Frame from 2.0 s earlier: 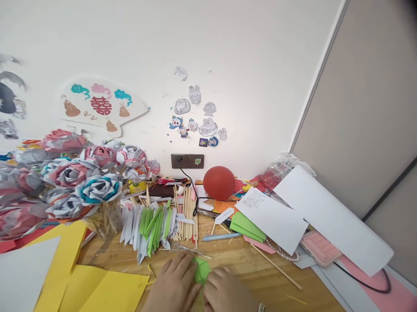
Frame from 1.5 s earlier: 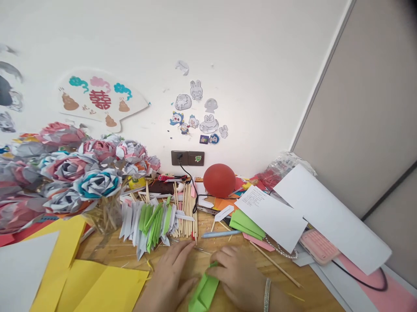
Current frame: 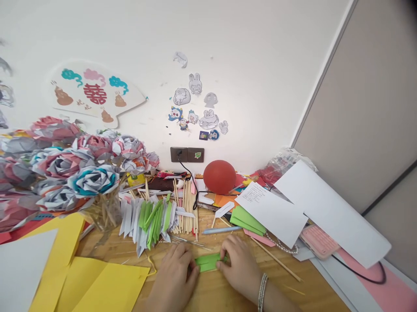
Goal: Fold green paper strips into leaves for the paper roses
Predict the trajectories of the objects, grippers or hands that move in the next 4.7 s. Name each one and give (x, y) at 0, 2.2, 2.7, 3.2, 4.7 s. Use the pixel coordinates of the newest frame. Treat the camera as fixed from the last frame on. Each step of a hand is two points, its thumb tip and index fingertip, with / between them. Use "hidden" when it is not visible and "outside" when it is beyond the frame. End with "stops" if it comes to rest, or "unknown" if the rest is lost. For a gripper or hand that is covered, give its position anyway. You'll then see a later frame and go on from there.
green paper strip: (208, 262) (210, 266) (202, 276) (204, 301) (201, 266)
right hand: (221, 262)/(221, 260) (222, 264)/(219, 257) (213, 267)/(211, 266) (208, 293)/(211, 297) (212, 273)/(210, 280)

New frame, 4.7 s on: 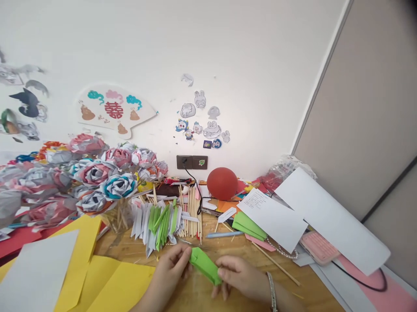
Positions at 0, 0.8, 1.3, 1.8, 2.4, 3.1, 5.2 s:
left hand: (195, 247)/(192, 265) (199, 250)/(195, 258) (202, 256)/(197, 267) (203, 258)/(198, 271) (210, 269)/(201, 277) (204, 260)/(200, 263) unknown
right hand: (216, 271)/(214, 280) (219, 252)/(217, 262) (213, 262)/(216, 268) (214, 276)/(212, 266) (214, 270)/(208, 267) (210, 278)/(205, 272) unknown

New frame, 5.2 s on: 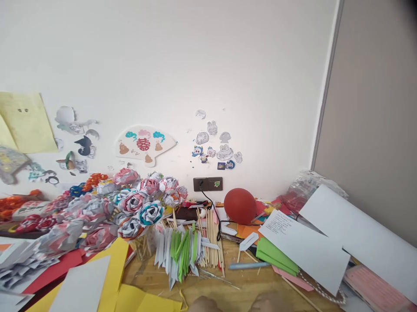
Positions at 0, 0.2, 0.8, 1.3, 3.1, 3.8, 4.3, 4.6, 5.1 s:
green paper strip: hidden hidden (208, 258) (185, 248) hidden hidden hidden hidden hidden
green paper strip: hidden hidden hidden (268, 250) outside outside outside outside outside

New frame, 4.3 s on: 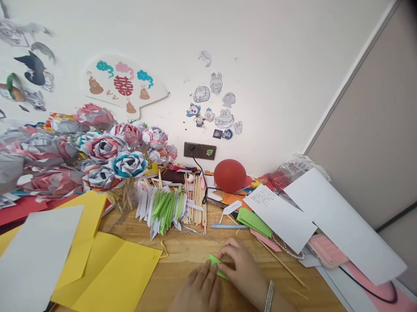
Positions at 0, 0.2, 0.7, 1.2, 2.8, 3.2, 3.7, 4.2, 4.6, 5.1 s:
green paper strip: (219, 266) (222, 267) (226, 271) (228, 272) (217, 264) (217, 266) (213, 275) (234, 236) (217, 254) (223, 239)
left hand: (219, 295)/(219, 278) (219, 298)/(220, 276) (218, 300)/(218, 279) (219, 298)/(220, 280) (222, 277)/(209, 285) (221, 279)/(211, 286) (211, 293)/(216, 294) (208, 289)/(208, 291) (217, 266)/(210, 273) (199, 241)/(200, 230)
right hand: (221, 267)/(217, 263) (220, 274)/(216, 262) (239, 295)/(225, 252) (245, 296)/(227, 253) (219, 280)/(217, 264) (220, 263)/(217, 261) (218, 273)/(208, 268) (246, 224)/(241, 228) (227, 243)/(224, 244) (237, 233)/(234, 228)

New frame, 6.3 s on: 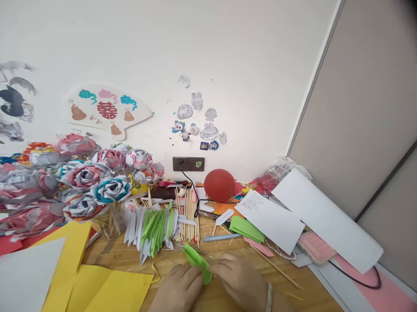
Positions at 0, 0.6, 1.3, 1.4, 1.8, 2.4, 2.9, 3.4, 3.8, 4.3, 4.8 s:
green paper strip: (198, 263) (209, 269) (208, 267) (207, 265) (207, 262) (205, 263) (205, 265) (208, 268) (207, 266) (207, 264) (208, 262)
left hand: (200, 280)/(206, 282) (205, 290)/(206, 299) (203, 288)/(203, 294) (203, 284)/(204, 290) (204, 277)/(203, 285) (202, 273)/(201, 282) (204, 277)/(203, 287) (202, 281)/(201, 290) (202, 278)/(203, 285) (202, 275)/(203, 282) (202, 277)/(202, 281)
right hand: (218, 275)/(204, 274) (216, 288)/(215, 288) (212, 289)/(215, 283) (212, 286)/(215, 281) (212, 280)/(215, 279) (209, 283)/(210, 279) (208, 286)/(211, 278) (210, 295)/(213, 288) (208, 286)/(212, 281) (209, 282)/(212, 280) (206, 293)/(212, 275)

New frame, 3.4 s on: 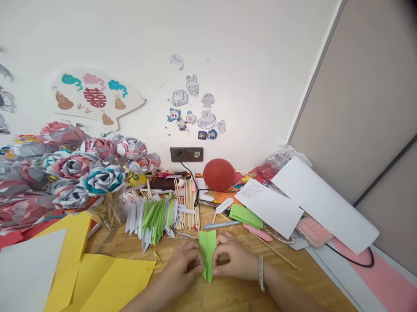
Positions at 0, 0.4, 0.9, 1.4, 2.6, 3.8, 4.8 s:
left hand: (202, 264)/(202, 273) (203, 262)/(204, 268) (203, 259)/(204, 265) (203, 261)/(203, 264) (194, 254)/(192, 252) (186, 265)/(200, 260) (200, 264)/(200, 268)
right hand: (211, 277)/(213, 270) (209, 269)/(212, 264) (210, 265)/(212, 264) (207, 275)/(212, 259) (209, 275)/(215, 254) (213, 259)/(212, 263) (208, 267)/(211, 263)

